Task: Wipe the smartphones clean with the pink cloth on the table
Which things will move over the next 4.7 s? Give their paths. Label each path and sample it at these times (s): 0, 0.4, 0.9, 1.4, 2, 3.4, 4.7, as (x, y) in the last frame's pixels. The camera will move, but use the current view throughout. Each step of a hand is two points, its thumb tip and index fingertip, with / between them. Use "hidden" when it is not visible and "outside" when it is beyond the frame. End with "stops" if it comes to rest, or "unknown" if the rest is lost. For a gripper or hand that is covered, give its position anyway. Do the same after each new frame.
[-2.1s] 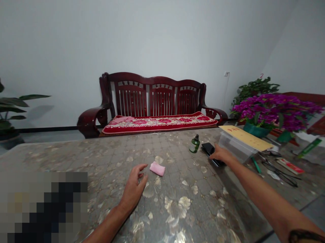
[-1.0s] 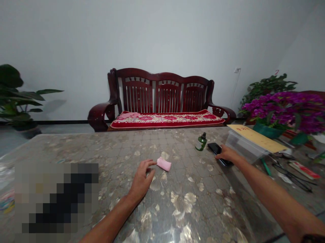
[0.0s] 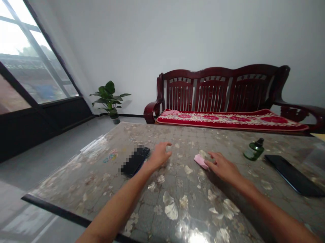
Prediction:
pink cloth: (201, 161) (198, 159) (203, 154) (211, 152) (222, 149) (208, 155) (202, 156)
dark blue-grey smartphone: (136, 160) (138, 158) (138, 159) (148, 148) (202, 160) (197, 162) (195, 162)
left hand: (168, 153)/(171, 146) (143, 162)/(137, 148) (142, 160)/(137, 148) (151, 139)/(153, 145) (199, 169)/(201, 150) (191, 172)/(190, 152) (191, 173)/(190, 152)
right hand: (206, 161)/(207, 154) (201, 163)/(199, 155) (203, 157)/(201, 152) (211, 150)/(207, 150) (220, 146)/(219, 147) (208, 153)/(208, 156) (204, 159)/(199, 156)

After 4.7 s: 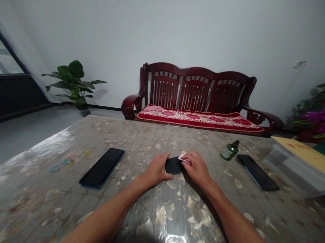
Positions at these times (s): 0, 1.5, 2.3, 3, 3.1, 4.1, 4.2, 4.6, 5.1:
left hand: (172, 177)/(172, 154) (171, 177)/(170, 153) (171, 175)/(170, 153) (170, 174)/(170, 152) (170, 174)/(170, 153) (167, 171)/(169, 153) (168, 172)/(169, 153) stops

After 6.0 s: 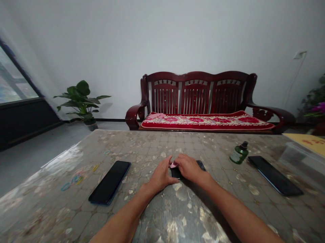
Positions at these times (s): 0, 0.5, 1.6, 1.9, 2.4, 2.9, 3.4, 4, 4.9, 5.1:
pink cloth: (173, 165) (181, 170) (191, 166) (204, 155) (201, 154) (187, 156) (205, 150) (198, 156) stops
dark blue-grey smartphone: (184, 169) (184, 169) (186, 169) (188, 165) (186, 163) (182, 163) (183, 161) (183, 166) stops
left hand: (177, 183)/(173, 156) (176, 181)/(173, 158) (178, 177)/(180, 165) (176, 169)/(178, 166) (174, 165)/(173, 167) (175, 166)/(174, 165) (173, 164)/(172, 165) (174, 168)/(175, 161) (180, 177)/(176, 159) (179, 175)/(176, 158)
right hand: (178, 163)/(175, 167) (186, 169)/(182, 172) (197, 167)/(192, 169) (207, 156)/(201, 154) (204, 156)/(198, 153) (192, 160)/(187, 158) (205, 152)/(201, 150) (196, 152)/(194, 155) (196, 156)/(195, 158) (197, 155)/(196, 157)

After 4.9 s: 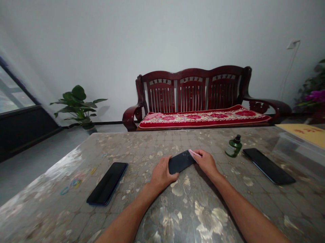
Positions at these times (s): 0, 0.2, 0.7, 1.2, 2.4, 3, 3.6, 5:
pink cloth: (193, 154) (194, 153) (198, 149) (189, 152) (196, 149) (185, 163) (187, 163) (192, 162)
left hand: (176, 174)/(172, 157) (176, 173)/(172, 156) (171, 164)/(169, 159) (172, 159)/(172, 161) (174, 164)/(171, 162) (176, 176)/(173, 161) (177, 177)/(173, 162) (176, 178)/(176, 164)
right hand: (191, 152)/(191, 154) (192, 151)/(192, 154) (197, 149)/(195, 150) (191, 154)/(186, 151) (197, 151)/(193, 150) (190, 163)/(187, 164) (190, 163)/(186, 163) (196, 164)/(192, 164)

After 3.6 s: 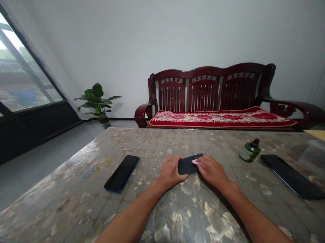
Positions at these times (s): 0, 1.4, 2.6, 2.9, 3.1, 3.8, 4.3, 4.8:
pink cloth: (197, 163) (203, 162) (195, 162) (185, 167) (188, 160) (180, 167) (185, 169) (200, 158)
left hand: (186, 176)/(183, 161) (186, 176)/(185, 162) (185, 178)/(182, 154) stops
right hand: (200, 163)/(197, 162) (207, 165)/(202, 164) (200, 164)/(195, 164) (192, 167)/(187, 167) (193, 161)/(189, 162) (184, 165)/(181, 167) (189, 167)/(187, 169) (204, 156)/(201, 159)

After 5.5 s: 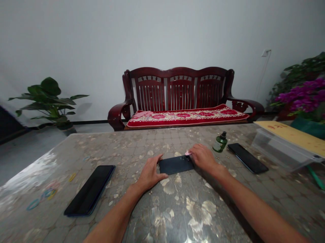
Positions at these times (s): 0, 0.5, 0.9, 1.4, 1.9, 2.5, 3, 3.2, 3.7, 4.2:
pink cloth: (188, 153) (192, 163) (180, 168) (171, 171) (169, 169) (179, 164) (188, 156) (180, 158) (194, 153) (190, 155)
left hand: (166, 176)/(163, 155) (165, 176)/(164, 156) (166, 176)/(164, 157) (166, 176)/(164, 156) (167, 177)/(164, 156) (167, 176)/(166, 160) (166, 165)/(168, 162) (167, 165)/(169, 162) (168, 168)/(167, 162) (169, 175)/(168, 163)
right hand: (192, 154)/(189, 156) (197, 163)/(193, 165) (187, 168)/(183, 169) (177, 172)/(174, 172) (176, 170)/(172, 170) (186, 166)/(181, 166) (191, 158)/(186, 156) (184, 161)/(180, 160) (195, 155)/(192, 153) (191, 155)/(189, 155)

